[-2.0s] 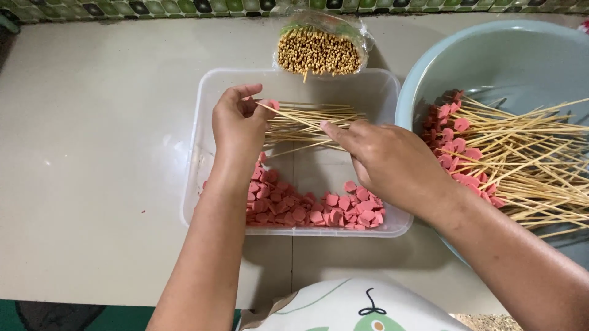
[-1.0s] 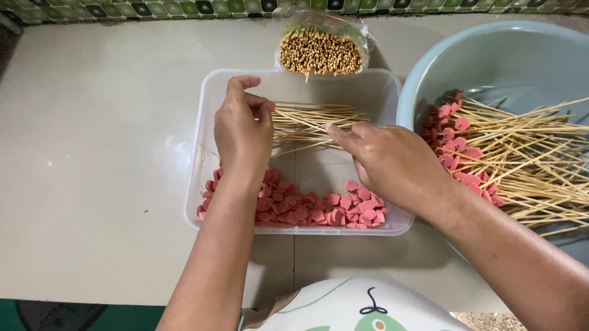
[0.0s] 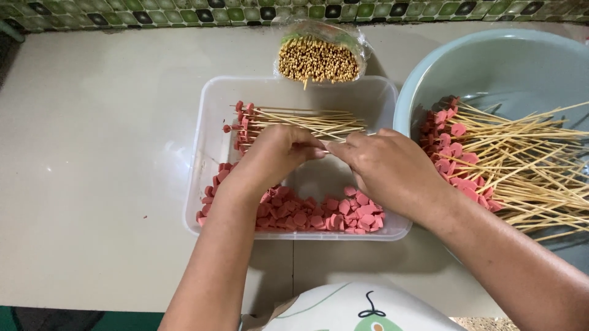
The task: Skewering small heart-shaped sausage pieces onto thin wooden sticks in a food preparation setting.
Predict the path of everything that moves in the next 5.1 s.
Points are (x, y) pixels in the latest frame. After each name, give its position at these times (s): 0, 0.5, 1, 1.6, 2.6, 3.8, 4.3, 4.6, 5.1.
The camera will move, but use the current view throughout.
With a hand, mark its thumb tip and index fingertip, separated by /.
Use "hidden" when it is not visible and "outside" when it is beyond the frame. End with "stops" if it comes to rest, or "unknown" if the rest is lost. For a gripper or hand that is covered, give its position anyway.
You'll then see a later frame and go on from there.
thin wooden skewer: (324, 150) (311, 151) hidden hidden hidden hidden hidden hidden hidden
thin wooden skewer: (306, 84) (306, 84) (306, 84) (306, 84) (309, 92) (343, 137) (327, 144) (312, 135) (303, 127)
left hand: (323, 155)/(329, 152) (286, 164)/(297, 168) (276, 156)/(288, 158) (305, 131)/(286, 132) (305, 118)/(318, 117) (348, 207)/(341, 196) (348, 214)/(342, 199) (328, 203)/(331, 192) (326, 208)/(328, 194)
right hand: (364, 161)/(331, 145) (349, 159)/(329, 140) (349, 159)/(326, 134) (348, 161)/(329, 143) (349, 145)/(345, 148) (342, 141)/(349, 167) (329, 165)/(348, 183) (335, 163)/(331, 163) (336, 161)/(335, 160)

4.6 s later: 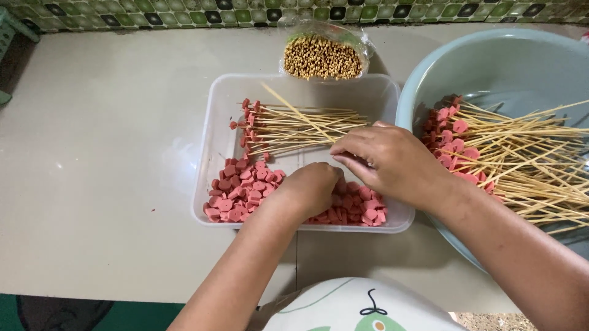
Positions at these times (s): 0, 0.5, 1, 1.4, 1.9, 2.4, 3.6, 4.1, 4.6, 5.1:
thin wooden skewer: (317, 129) (307, 121) (308, 120) (308, 123) (309, 125) (310, 124) (310, 125) (311, 125) (311, 125) (315, 133)
pink sausage piece: hidden hidden hidden (272, 108) (252, 104) (254, 105) (255, 104) (262, 105) (261, 108) hidden
left hand: (331, 198)/(335, 188) (330, 203)/(332, 189) (330, 171)/(334, 164) (271, 112)/(269, 102) (250, 108)/(234, 98) (253, 111)/(237, 99) (253, 110)/(241, 93) (268, 101)/(263, 99) (270, 105)/(259, 93) (309, 131)/(303, 131)
right hand: (338, 156)/(335, 156) (339, 154)/(339, 153) (348, 143)/(333, 130) (357, 145)/(327, 129) (350, 146)/(325, 132) (353, 146)/(326, 132) (353, 147)/(329, 133) (353, 146)/(330, 133) (353, 145)/(328, 133) (352, 145)/(330, 138)

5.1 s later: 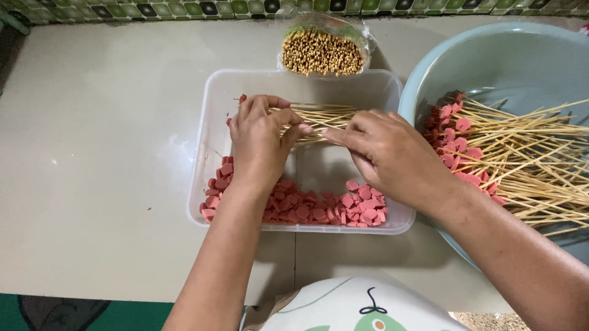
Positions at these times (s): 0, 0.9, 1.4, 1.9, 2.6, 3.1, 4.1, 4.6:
thin wooden skewer: hidden hidden hidden (313, 74) (347, 121) (347, 121) (315, 133) (314, 126)
left hand: (306, 129)/(300, 129) (266, 114)/(286, 107) (313, 72)/(309, 75) (303, 79)/(304, 91) (357, 136)/(355, 156) (374, 178)/(364, 168) (347, 204)/(335, 188) (345, 206)/(341, 196)
right hand: (350, 144)/(327, 137) (347, 148)/(329, 126) (346, 147)/(327, 127) (347, 146)/(329, 126) (360, 111)/(344, 103) (346, 127)/(338, 126) (354, 150)/(324, 126) (359, 145)/(323, 128)

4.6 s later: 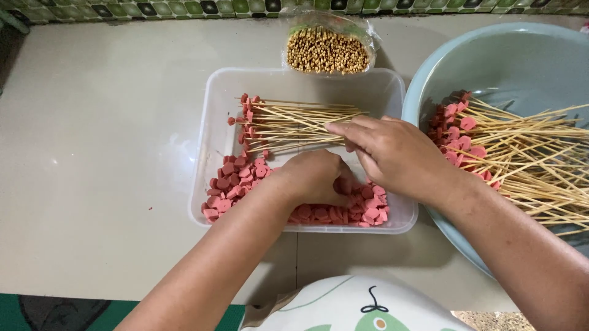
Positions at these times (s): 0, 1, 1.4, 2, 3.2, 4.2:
left hand: (349, 205)/(344, 195) (310, 146)/(316, 137) (272, 101)/(279, 94) (264, 93)/(270, 82) (249, 89)/(266, 79) (265, 112)/(276, 102)

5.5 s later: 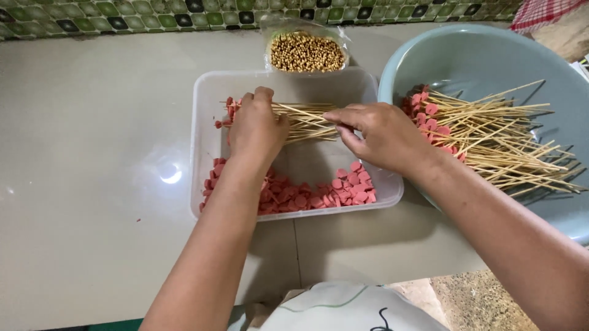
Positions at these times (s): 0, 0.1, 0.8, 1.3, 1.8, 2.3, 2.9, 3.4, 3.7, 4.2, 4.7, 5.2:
thin wooden skewer: hidden hidden hidden hidden hidden hidden (312, 71) (345, 102) (343, 102) (344, 105) (343, 111) (340, 115)
left hand: (282, 120)/(268, 98) (284, 119)/(269, 94) (301, 128)/(301, 126) (272, 112)/(275, 110) (311, 83)/(308, 71) (304, 66)/(299, 72) (309, 75)/(312, 88) (353, 114)/(351, 122) (367, 133)/(354, 129) (313, 87)/(292, 106) (314, 99)/(318, 75) (306, 107)/(324, 95)
right hand: (343, 127)/(326, 120) (342, 125)/(325, 119) (337, 131)/(324, 123) (339, 129)/(325, 118) (335, 137)/(323, 135) (332, 141)/(321, 135) (350, 106)/(337, 98) (348, 95)/(329, 105) (348, 93)/(330, 109) (350, 112)/(329, 107) (349, 123)/(335, 134) (340, 129)/(336, 137)

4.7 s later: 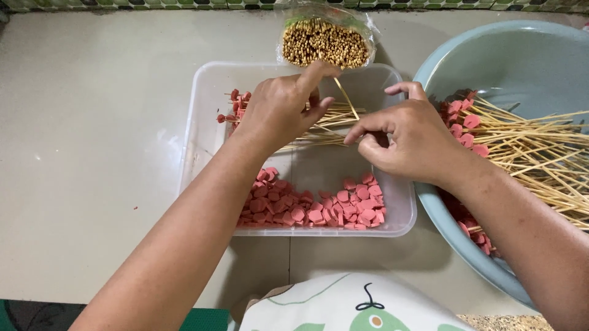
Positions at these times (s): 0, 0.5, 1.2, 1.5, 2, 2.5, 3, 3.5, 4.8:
thin wooden skewer: (359, 120) (355, 124) (359, 126) (348, 126) (345, 119) (337, 129) (329, 125) (313, 122) (305, 117)
left hand: (329, 101)/(335, 74) (319, 108)/(341, 97) (315, 88)/(324, 85) (307, 103)/(300, 71) (321, 199)/(302, 189) (323, 206)/(314, 200) (324, 209)/(313, 199) (322, 201)/(322, 192) (260, 116)/(269, 113)
right hand: (363, 136)/(345, 146) (350, 144)/(345, 151) (352, 133)/(333, 112) (349, 136)/(334, 111) (346, 137)/(336, 107) (344, 154)/(332, 144) (357, 153)/(323, 140) (344, 147)/(332, 136) (355, 140)/(327, 120)

